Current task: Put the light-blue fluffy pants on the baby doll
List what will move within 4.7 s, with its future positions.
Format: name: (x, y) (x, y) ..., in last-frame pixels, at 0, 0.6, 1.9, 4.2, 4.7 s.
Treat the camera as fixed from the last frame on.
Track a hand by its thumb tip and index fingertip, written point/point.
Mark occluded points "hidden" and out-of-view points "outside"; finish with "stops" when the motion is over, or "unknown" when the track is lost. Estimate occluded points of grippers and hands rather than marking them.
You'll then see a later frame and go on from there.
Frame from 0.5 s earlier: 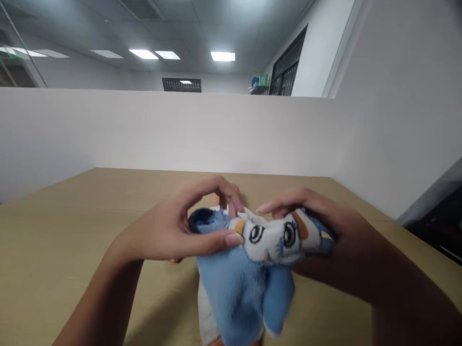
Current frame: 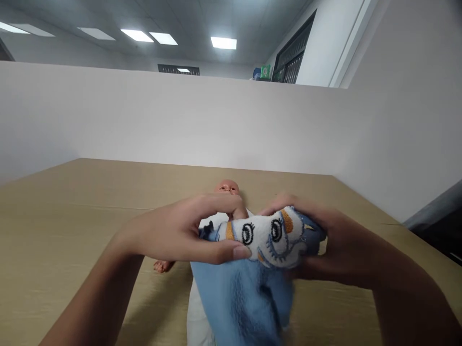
light-blue fluffy pants: (249, 274) (249, 281) (241, 267) (249, 281) (253, 264)
left hand: (243, 255)/(237, 242) (247, 258)/(248, 216) (220, 192)/(209, 183) (224, 258)/(229, 250) (235, 218)/(249, 213)
right hand: (283, 280)/(264, 221) (265, 258)/(244, 231) (279, 222)/(269, 219) (294, 335)/(240, 262) unknown

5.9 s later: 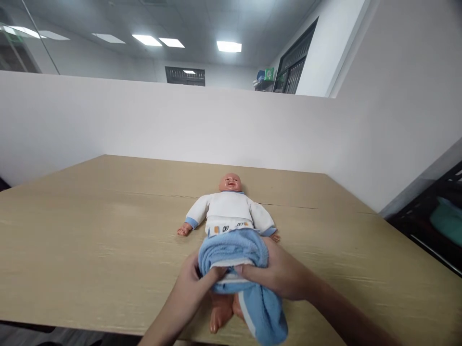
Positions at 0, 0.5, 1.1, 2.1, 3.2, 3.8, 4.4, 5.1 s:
light-blue fluffy pants: (240, 269) (234, 284) (232, 268) (230, 286) (232, 264) (238, 270) (242, 262) (246, 265)
left hand: (230, 260)/(227, 254) (221, 274)/(219, 256) (220, 267)/(222, 250) (216, 289)/(213, 265) (204, 265)/(202, 232) (233, 256)/(228, 241) (236, 256)/(245, 244) (233, 265)/(246, 263)
right hand: (233, 268)/(230, 246) (230, 275)/(217, 265) (232, 259)/(231, 259) unknown

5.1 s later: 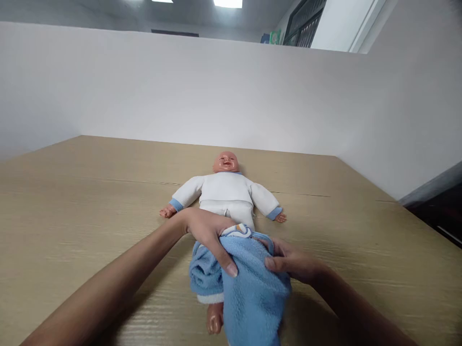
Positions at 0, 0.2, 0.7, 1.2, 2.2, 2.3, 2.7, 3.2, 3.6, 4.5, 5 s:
light-blue fluffy pants: (244, 279) (246, 279) (252, 280) (242, 263) (247, 272) (250, 276) (256, 296) (251, 301) (250, 296) (242, 274) (233, 278)
left hand: (226, 285)/(245, 276) (233, 281)/(249, 274) (236, 270)/(250, 267) (216, 289)/(247, 269) (253, 264)/(257, 258) (253, 265)/(257, 259) (256, 291)/(257, 257) (245, 295)/(251, 255) (237, 300)/(246, 259) (226, 288)/(244, 259) (215, 289)/(214, 262)
right hand: (266, 266)/(244, 256) (277, 302)/(252, 284) (295, 307)/(251, 292) (264, 253)/(247, 251) (267, 260)/(261, 241) (265, 272)/(260, 251) (278, 292)/(266, 273) (269, 307)/(263, 280) (268, 300)/(264, 273) (259, 288)/(262, 257) (259, 284)/(256, 267)

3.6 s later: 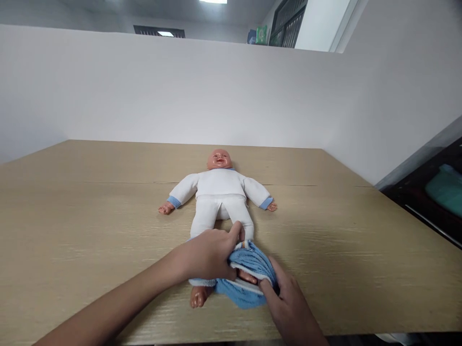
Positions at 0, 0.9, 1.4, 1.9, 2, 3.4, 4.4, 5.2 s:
light-blue fluffy pants: (245, 275) (238, 255) (229, 259) (225, 247) (225, 248) (222, 236) (217, 237) (225, 235)
left hand: (235, 277)/(241, 243) (224, 266)/(238, 241) (214, 269)/(212, 247) (200, 237)/(196, 236) (198, 241)/(197, 237) (196, 198)/(202, 200) (193, 198)/(197, 203) (193, 214)/(203, 203)
right hand: (261, 277)/(258, 256) (253, 266)/(255, 241) (251, 260)/(249, 248) (244, 212)/(244, 221) (244, 213)/(243, 223) (243, 194)/(237, 199) (243, 193)/(237, 194) (247, 205)/(238, 203)

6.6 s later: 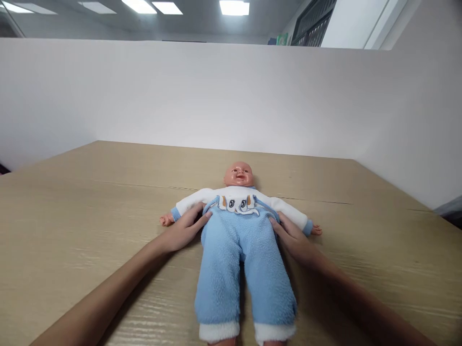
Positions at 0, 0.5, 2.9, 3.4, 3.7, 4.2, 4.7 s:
light-blue fluffy pants: (243, 258) (238, 245) hidden (240, 253) (241, 254) (243, 252) (242, 257)
left hand: (212, 214)/(209, 219) (214, 203)/(216, 202) unknown
right hand: (268, 218)/(266, 222) (274, 210)/(264, 205) unknown

